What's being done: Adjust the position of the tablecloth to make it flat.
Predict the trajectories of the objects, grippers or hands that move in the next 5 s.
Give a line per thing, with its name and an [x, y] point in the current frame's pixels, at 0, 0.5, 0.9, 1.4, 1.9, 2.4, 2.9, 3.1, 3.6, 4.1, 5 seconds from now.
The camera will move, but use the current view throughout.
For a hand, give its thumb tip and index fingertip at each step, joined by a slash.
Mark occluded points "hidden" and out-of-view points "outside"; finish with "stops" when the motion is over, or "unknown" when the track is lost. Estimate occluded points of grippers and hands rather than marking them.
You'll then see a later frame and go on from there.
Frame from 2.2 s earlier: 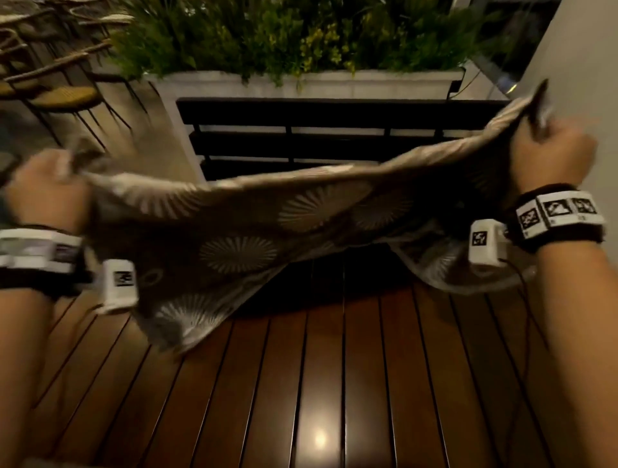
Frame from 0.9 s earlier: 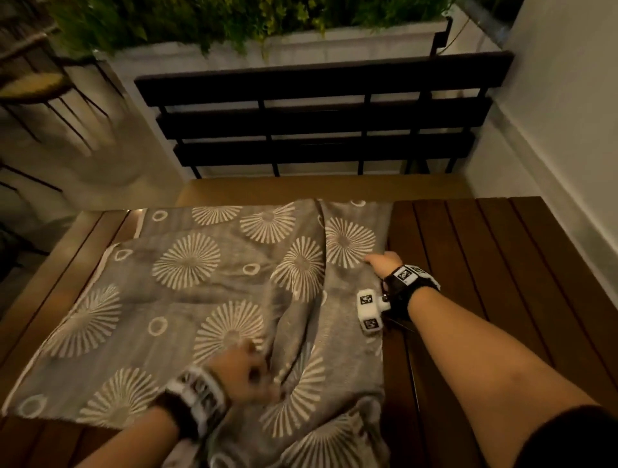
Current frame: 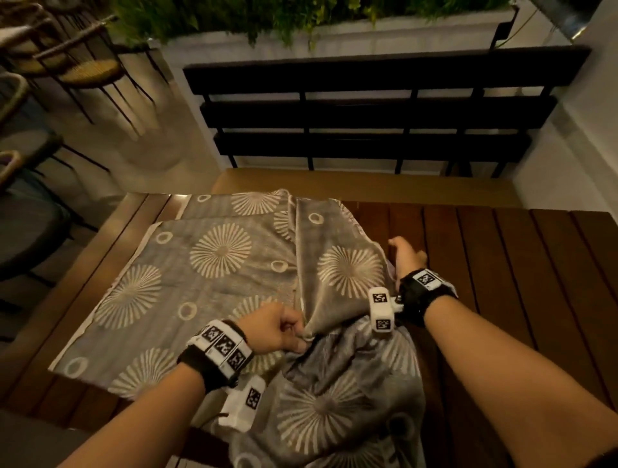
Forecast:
grey sunburst-patterned tablecloth: [261, 323] [264, 329] [262, 327] [293, 321] [291, 330] [290, 327] [278, 334] [274, 343] [287, 349] [284, 363] [265, 350]
left hand: [303, 348]/[302, 343] [288, 253]/[286, 268] [234, 250]/[237, 242] [220, 277]/[238, 266] [295, 288]/[300, 268] [253, 332]/[256, 313] [232, 179]/[225, 196] [265, 215]/[250, 191] [319, 267]/[322, 252] [302, 231]/[304, 236] [232, 345]/[230, 326]
right hand: [386, 240]/[415, 253] [288, 289]/[279, 288] [297, 300]/[315, 259] [357, 275]/[362, 261] [339, 278]/[338, 272] [368, 250]/[366, 265] [316, 304]/[308, 251] [327, 256]/[318, 253] [323, 243]/[313, 241] [304, 348]/[323, 284] [388, 334]/[397, 338]

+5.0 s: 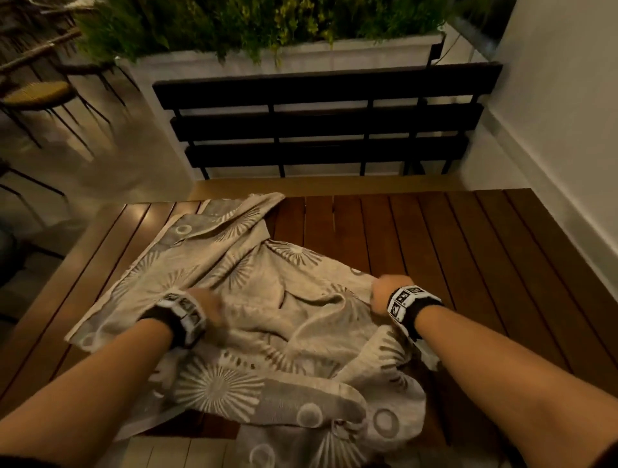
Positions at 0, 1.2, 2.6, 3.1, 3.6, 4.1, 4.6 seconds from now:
grey sunburst-patterned tablecloth: [266, 328] [350, 304] [384, 299] [418, 272] [443, 269] [379, 263] [409, 255]
left hand: [233, 329]/[228, 315] [303, 270]/[292, 260] [411, 278]/[379, 256] [522, 318]/[509, 275] [526, 317]/[519, 274] [462, 271]/[450, 241] [433, 265]/[406, 236]
right hand: [373, 298]/[381, 301] [494, 276]/[506, 265] [480, 272]/[478, 263] [543, 368]/[547, 340] [574, 372]/[591, 334] [545, 287]/[549, 287] [498, 239]/[502, 222]

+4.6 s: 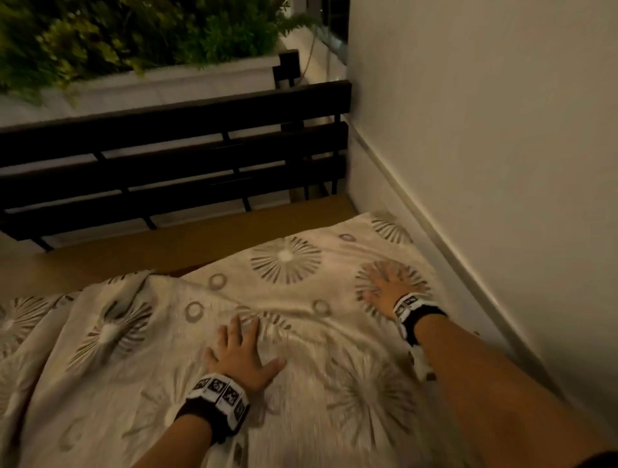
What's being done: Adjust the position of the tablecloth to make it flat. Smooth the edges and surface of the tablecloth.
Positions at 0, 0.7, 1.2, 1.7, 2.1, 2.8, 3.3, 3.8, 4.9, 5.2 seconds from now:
grey sunburst-patterned tablecloth: [261, 343] [232, 380] [138, 424] [73, 445] [45, 451] outside outside outside outside outside
left hand: [284, 357]/[255, 317] [216, 353]/[196, 332] outside outside outside outside outside outside outside outside
right hand: [363, 294]/[367, 267] [308, 295]/[313, 266] [106, 386]/[112, 349] [59, 407]/[78, 351] [50, 409]/[57, 362] outside outside outside outside outside

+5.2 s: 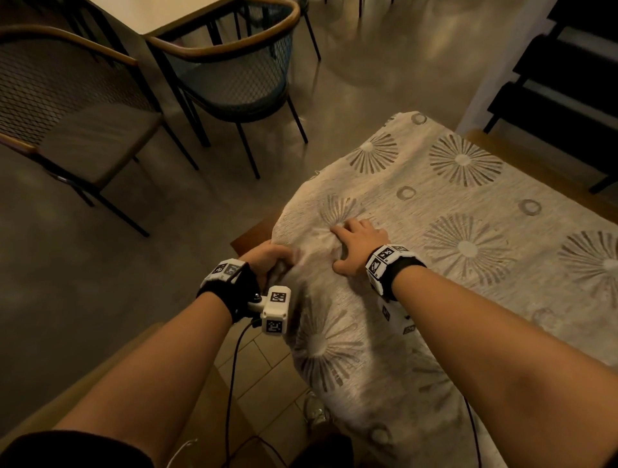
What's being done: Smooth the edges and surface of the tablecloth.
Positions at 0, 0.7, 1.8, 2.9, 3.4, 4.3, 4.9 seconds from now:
grey sunburst-patterned tablecloth: [449, 270] [449, 271] [445, 269] [595, 399] outside outside outside
left hand: [299, 265]/[295, 261] [309, 259]/[302, 251] [250, 255]/[233, 234] [581, 381]/[577, 334] outside unknown
right hand: [333, 264]/[332, 227] [332, 265]/[335, 223] [333, 273]/[326, 233] outside outside unknown

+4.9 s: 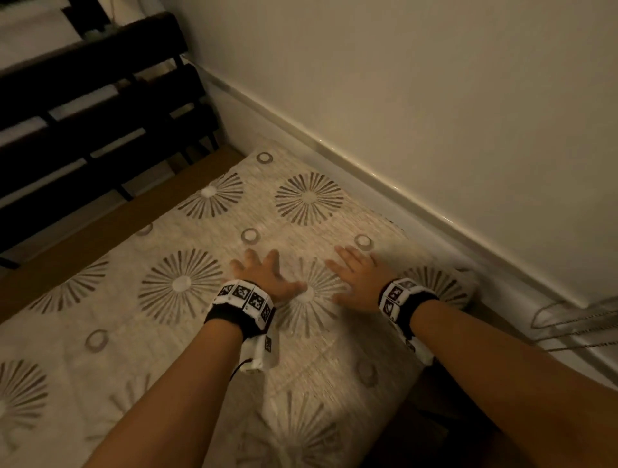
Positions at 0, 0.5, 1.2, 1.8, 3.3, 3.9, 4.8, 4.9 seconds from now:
grey sunburst-patterned tablecloth: [203, 323] [188, 341] [255, 294] [257, 290] [300, 249] [251, 289] outside outside
left hand: [309, 281]/[273, 248] [294, 315]/[254, 267] [448, 333]/[451, 279] [446, 341]/[452, 290] [296, 156]/[276, 146] [248, 178]/[226, 171] outside outside
right hand: [332, 293]/[329, 256] [361, 269]/[395, 243] [469, 283]/[465, 287] [478, 301]/[474, 303] [334, 208]/[321, 183] [329, 200]/[318, 188] [222, 457]/[202, 414] [221, 460]/[201, 415]

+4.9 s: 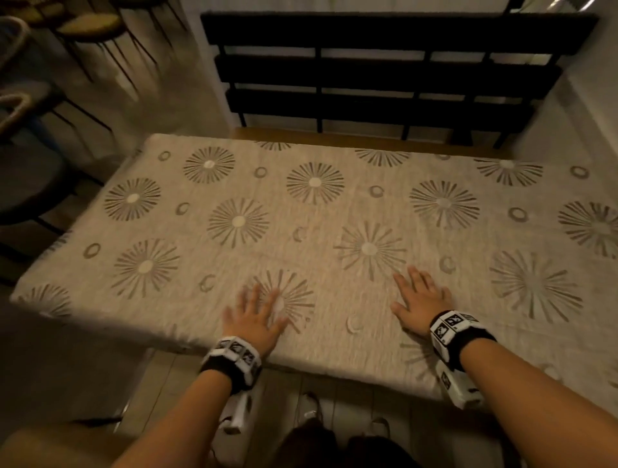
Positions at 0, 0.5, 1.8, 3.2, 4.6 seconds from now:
grey sunburst-patterned tablecloth: [333, 251] [306, 248] [200, 220] [151, 219] [144, 229]
left hand: [285, 315]/[273, 287] [282, 253]/[271, 231] [66, 252]/[45, 246] [71, 221]/[64, 226] [22, 290]/[38, 305]
right hand: [391, 301]/[395, 272] [319, 259]/[318, 241] [183, 208]/[192, 210] [129, 156]/[143, 137] [43, 251]/[68, 252]

